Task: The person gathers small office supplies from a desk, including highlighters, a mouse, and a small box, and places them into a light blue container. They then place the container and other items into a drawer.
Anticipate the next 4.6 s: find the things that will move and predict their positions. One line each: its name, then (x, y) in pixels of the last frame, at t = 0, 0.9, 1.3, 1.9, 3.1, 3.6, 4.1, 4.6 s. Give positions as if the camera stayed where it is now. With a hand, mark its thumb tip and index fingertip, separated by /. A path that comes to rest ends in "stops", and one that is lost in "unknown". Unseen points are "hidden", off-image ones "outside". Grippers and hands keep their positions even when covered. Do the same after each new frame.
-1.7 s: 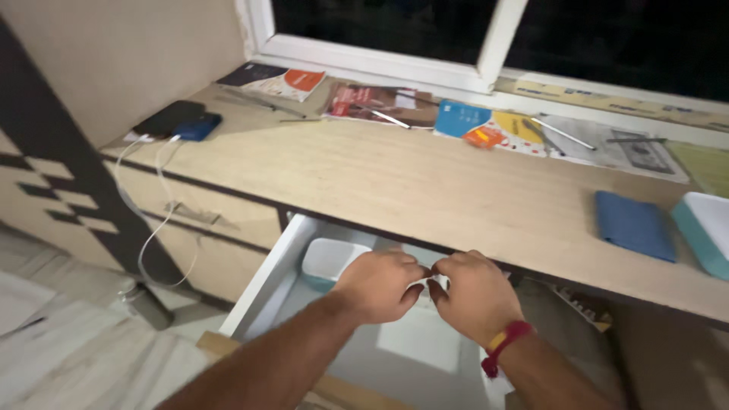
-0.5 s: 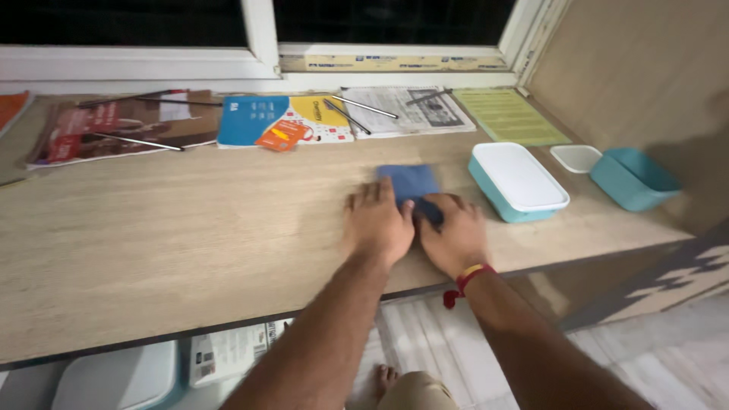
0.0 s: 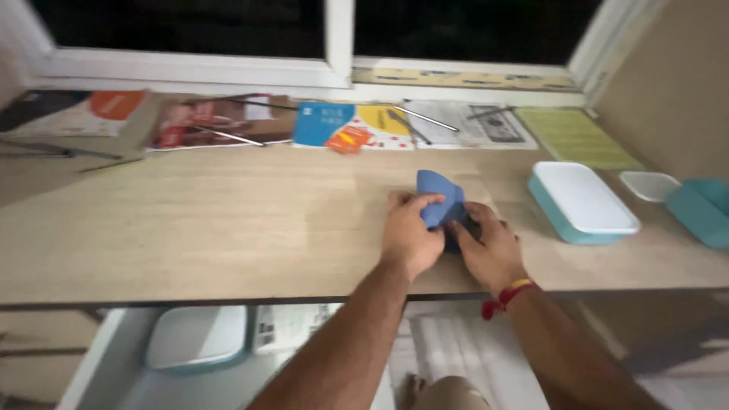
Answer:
folded blue cloth pouch: (441, 199) (210, 362) (208, 395) (216, 386) (210, 380) (212, 374) (187, 387) (187, 387)
left hand: (437, 225)/(439, 199) (216, 339)/(206, 304) (216, 356)/(217, 330) (198, 363)/(217, 345) (192, 402)/(204, 372) (193, 377)/(204, 366) (268, 381)/(257, 345) (380, 278)/(370, 255)
right hand: (452, 226)/(468, 205) (261, 335)/(282, 300) (262, 377)/(270, 357) (267, 360)/(273, 346) (248, 380)/(254, 359) (278, 363)/(285, 329) (281, 363)/(283, 327) (413, 271)/(423, 244)

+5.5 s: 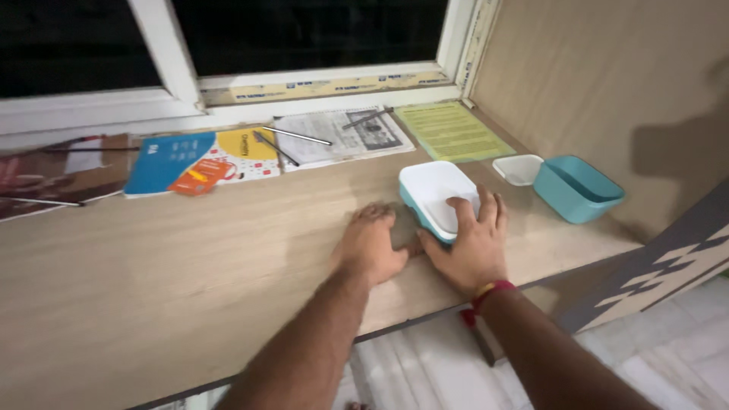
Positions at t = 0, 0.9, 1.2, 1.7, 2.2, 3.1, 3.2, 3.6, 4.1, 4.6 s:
large teal box with white lid: (440, 199) (328, 261) (209, 323) outside outside outside outside outside outside outside
left hand: (413, 250)/(391, 209) (326, 291)/(311, 229) (218, 346)/(207, 287) outside/(50, 406) outside outside outside outside outside (228, 398)/(199, 338)
right hand: (423, 235)/(450, 199) (348, 295)/(378, 244) (260, 345)/(287, 278) outside/(180, 357) outside outside outside outside outside (239, 355)/(255, 298)

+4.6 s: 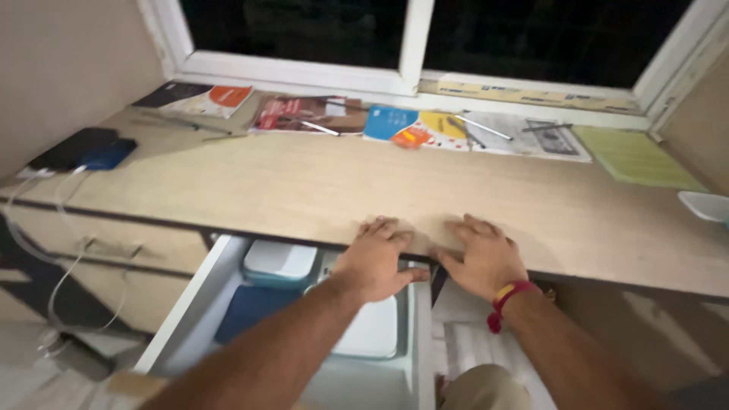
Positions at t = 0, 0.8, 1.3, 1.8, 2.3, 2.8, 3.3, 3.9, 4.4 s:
white spiral-bound printed notebook: (525, 137) (525, 137) (525, 137) (525, 137) (523, 134) (527, 147) (532, 162) (530, 167) (531, 173)
black pen: (467, 133) (467, 133) (467, 133) (467, 133) (467, 133) (467, 133) (467, 133) (461, 143) (460, 147)
gray pen: (547, 128) (547, 128) (547, 128) (547, 128) (547, 128) (547, 128) (547, 128) (547, 128) (535, 148)
left hand: (424, 277)/(406, 237) (569, 253)/(547, 217) (551, 232)/(533, 202) (525, 194)/(505, 165) (526, 177)/(498, 147) (518, 188)/(500, 173) (502, 185)/(500, 166) (472, 173)/(459, 165) (478, 174)/(461, 176)
right hand: (435, 254)/(449, 224) (576, 262)/(589, 234) (559, 241)/(585, 216) (533, 203)/(551, 178) (525, 180)/(544, 151) (526, 186)/(539, 180) (532, 184)/(547, 171) (524, 173)/(545, 172) (523, 178)/(532, 180)

